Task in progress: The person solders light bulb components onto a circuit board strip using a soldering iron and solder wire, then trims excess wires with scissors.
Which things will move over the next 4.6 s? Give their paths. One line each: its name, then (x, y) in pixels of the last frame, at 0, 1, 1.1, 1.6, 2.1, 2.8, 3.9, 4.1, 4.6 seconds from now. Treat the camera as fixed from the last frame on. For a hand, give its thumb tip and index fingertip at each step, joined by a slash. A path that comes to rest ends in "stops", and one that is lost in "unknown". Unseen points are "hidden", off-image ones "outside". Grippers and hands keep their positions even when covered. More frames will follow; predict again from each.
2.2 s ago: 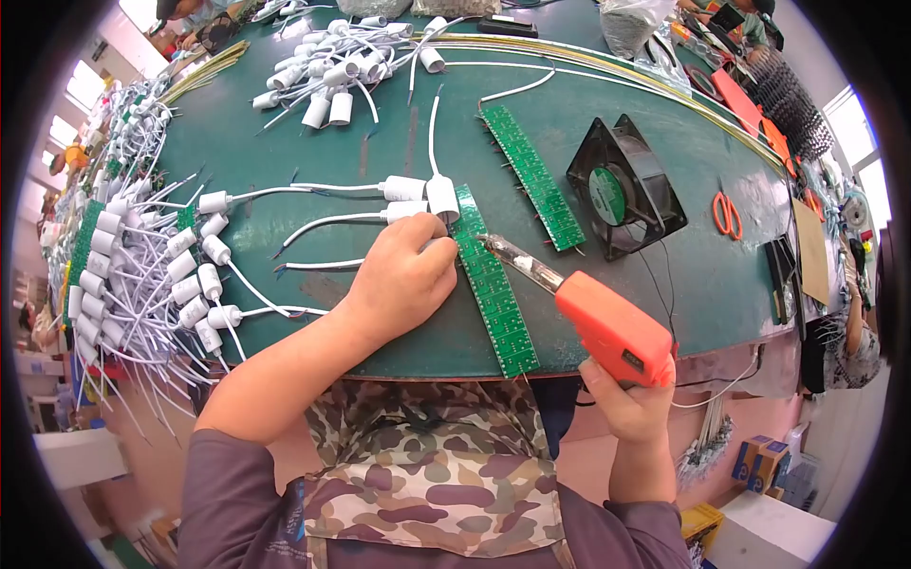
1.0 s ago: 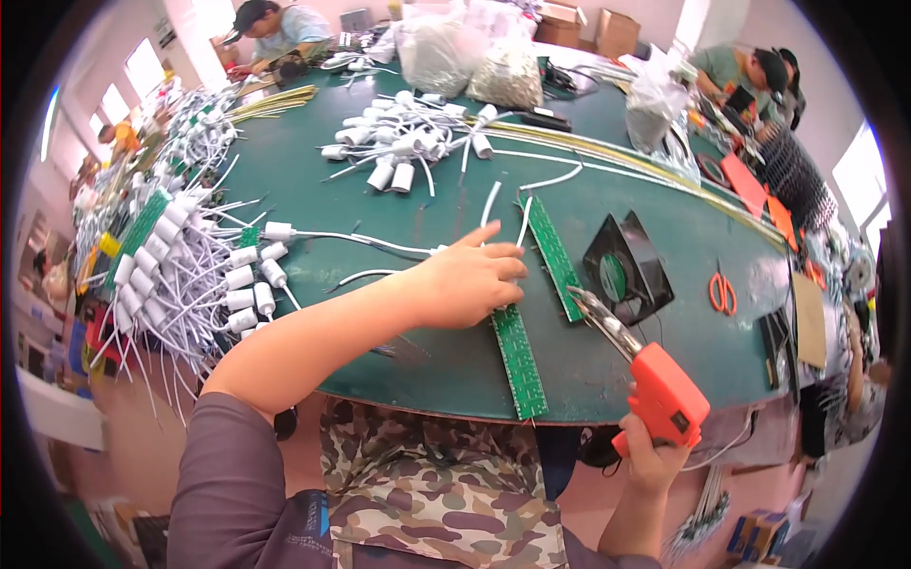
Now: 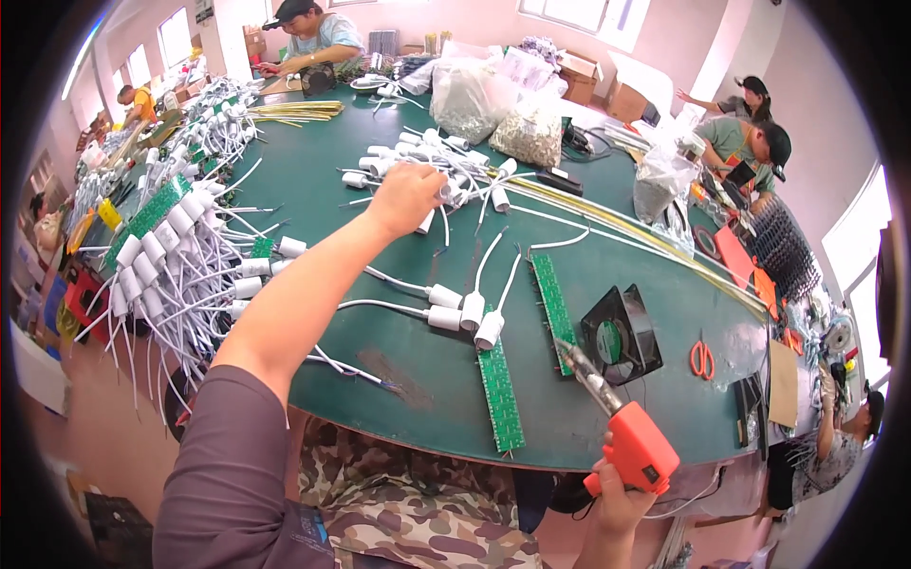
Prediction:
orange soldering gun: (638, 442) (603, 420) (609, 405) (626, 405) (626, 426) (568, 440) (587, 442) (588, 442) (569, 435)
white lamp socket with wire: hidden (530, 404) (530, 409) (475, 370) (456, 351) stops
left hand: (438, 204)/(442, 187) (536, 445)/(553, 392) (529, 437)/(555, 405) (487, 383)/(496, 370) (461, 366)/(468, 358) stops
right hand: (602, 469)/(623, 439) (557, 426)/(598, 397) (553, 424)/(581, 398) (567, 438)/(585, 409) (586, 464)/(601, 425) (540, 473)/(561, 435) (558, 470)/(569, 444) (559, 471)/(572, 440) (543, 471)/(557, 442)

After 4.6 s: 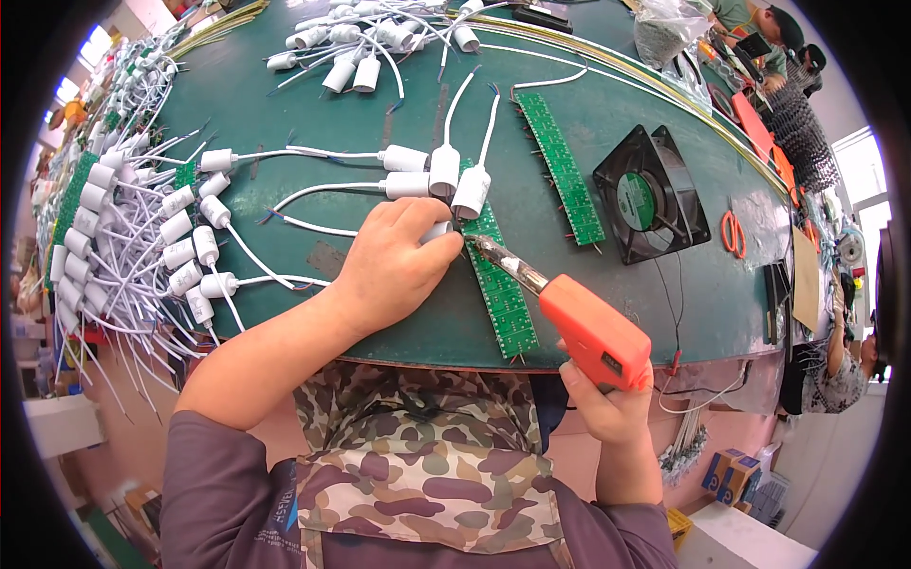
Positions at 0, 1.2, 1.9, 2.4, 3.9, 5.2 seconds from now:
orange soldering gun: (591, 327) (604, 333) (603, 333) (600, 332) (592, 331) (608, 336)
right hand: (561, 375)/(576, 337) (575, 374)/(593, 327) (572, 377)/(591, 336) (566, 377)/(589, 334) (562, 373)/(579, 336) (580, 375)/(598, 332)

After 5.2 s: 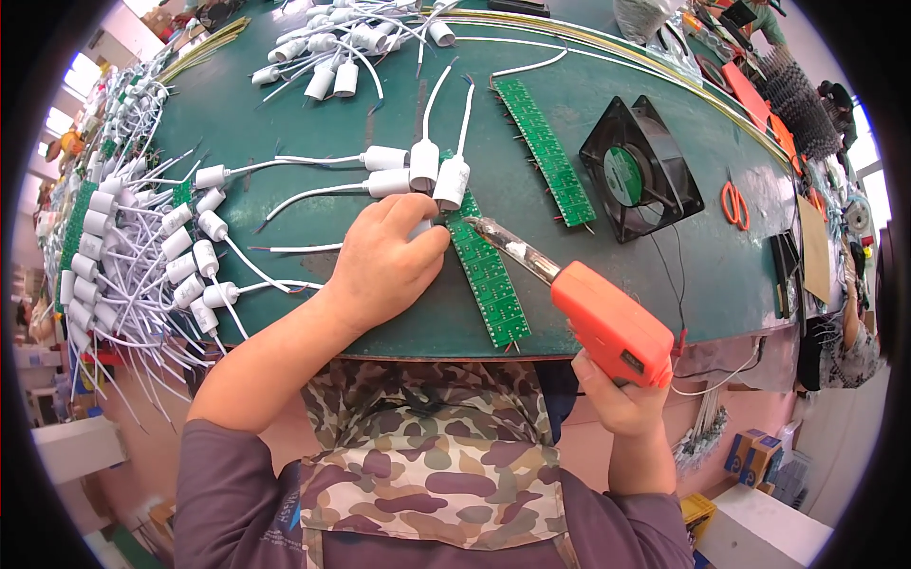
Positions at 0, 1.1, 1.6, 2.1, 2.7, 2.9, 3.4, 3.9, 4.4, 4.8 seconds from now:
orange soldering gun: (606, 319) (632, 321) (697, 330) (705, 336) (698, 323) (693, 319) (704, 329) (604, 260) (580, 300) (571, 293)
white lamp socket with wire: (421, 229) (417, 229) (474, 201) (461, 206) stops
white lamp socket with wire: hidden hidden hidden hidden hidden (319, 46) (348, 84) (481, 318) (457, 338) (447, 332)
left hand: (432, 248)/(433, 238) (408, 249)/(415, 211) (469, 233)/(492, 230) (432, 142)/(455, 131) (356, 40)/(340, 34) (334, 46)/(316, 48) (337, 102)/(349, 77) (472, 341)/(498, 292) (477, 355)/(484, 326) (456, 351)/(473, 340)
right hand: (581, 360)/(594, 315) (599, 363)/(620, 321) (646, 361)/(674, 324) (654, 367)/(680, 324) (646, 359)/(669, 315) (643, 355)/(668, 314) (648, 359)/(668, 312) (529, 323)/(548, 274) (505, 341)/(513, 319) (488, 343)/(491, 332)

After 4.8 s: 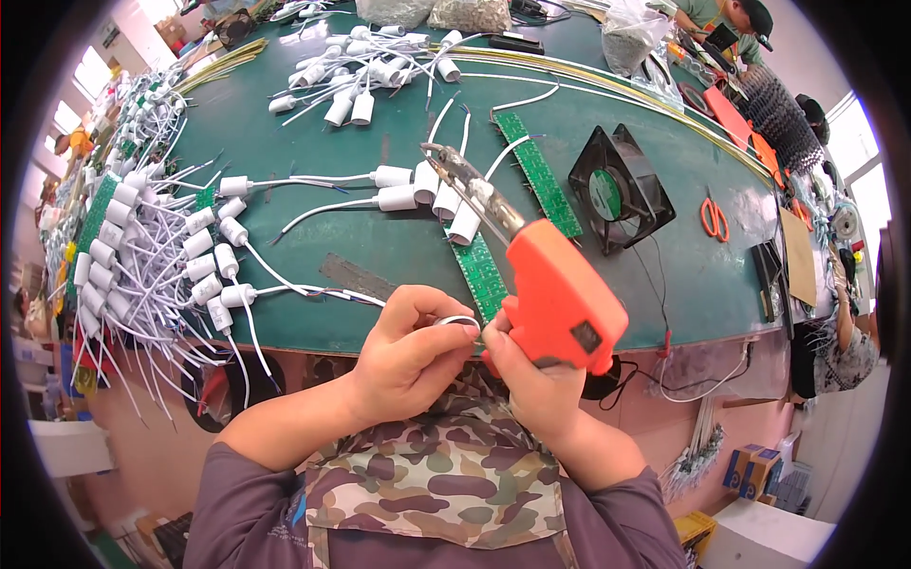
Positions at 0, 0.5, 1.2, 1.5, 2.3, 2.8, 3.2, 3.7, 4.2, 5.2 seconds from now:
orange soldering gun: (561, 292) (639, 302) (579, 337) (578, 337) (600, 341) (597, 341) (592, 339) (581, 338) stops
white lamp socket with wire: (453, 327) (425, 261) (426, 259) (426, 258) (427, 257) (424, 253) hidden hidden hidden hidden
left hand: (460, 347)/(477, 332) (430, 278)/(444, 262) (429, 278)/(445, 258) (429, 278)/(445, 257) (427, 279)/(446, 258) (441, 270)/(448, 252) (445, 263)/(443, 255) stops
right hand: (489, 338)/(492, 327) (588, 358)/(598, 299) (551, 381)/(563, 337) (552, 380)/(564, 336) (573, 378)/(575, 340) (564, 383)/(580, 338) (568, 377)/(576, 337) (555, 380)/(571, 334) stops

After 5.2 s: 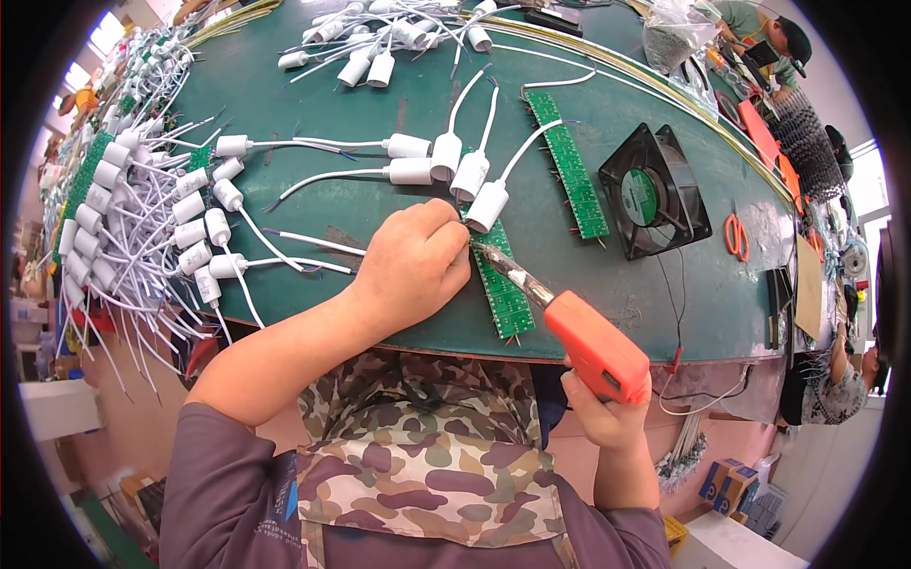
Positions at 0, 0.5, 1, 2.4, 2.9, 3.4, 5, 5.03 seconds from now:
orange soldering gun: (594, 341) (603, 348) (626, 354) (653, 360) (649, 353) (646, 353) (617, 263) (615, 262)
white lamp socket with wire: (380, 70) (380, 70) (380, 70) (380, 70) (380, 70) outside (481, 307) (478, 309)
right hand: (562, 384)/(580, 345) (575, 381)/(585, 352) (583, 388)/(596, 361) (608, 389)/(633, 354) (607, 382)/(631, 349) (605, 383)/(631, 347) (534, 312)/(557, 269) (532, 313)/(554, 271)

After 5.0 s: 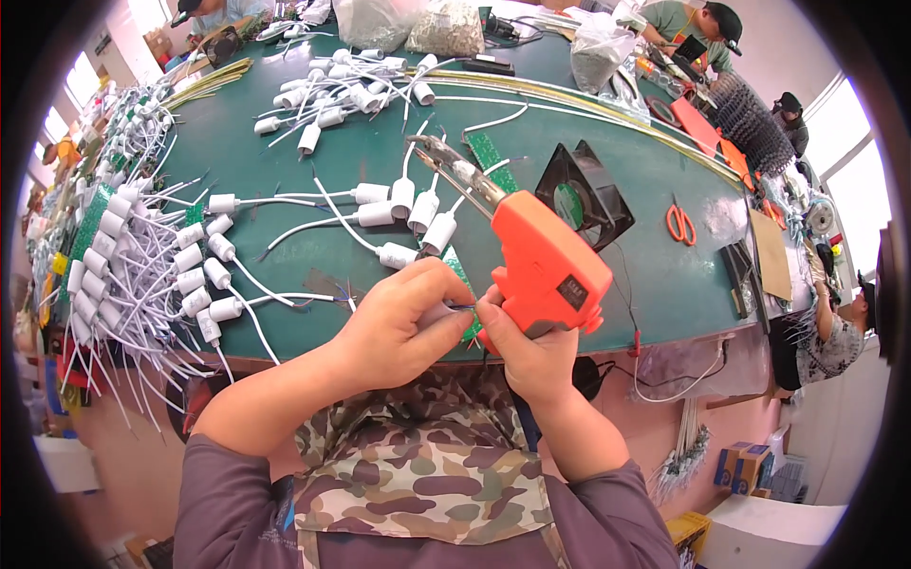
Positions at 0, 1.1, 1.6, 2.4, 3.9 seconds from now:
orange soldering gun: (547, 260) (561, 350) (555, 352) (580, 350) (560, 353)
white lamp socket with wire: (437, 313) (410, 278) (409, 277) (410, 277) hidden
left hand: (460, 322)/(464, 297) (418, 293)/(422, 283) stops
right hand: (484, 313)/(497, 277) (536, 394)/(539, 356) (534, 393)/(538, 361) (551, 394)/(558, 347) (539, 392)/(543, 358)

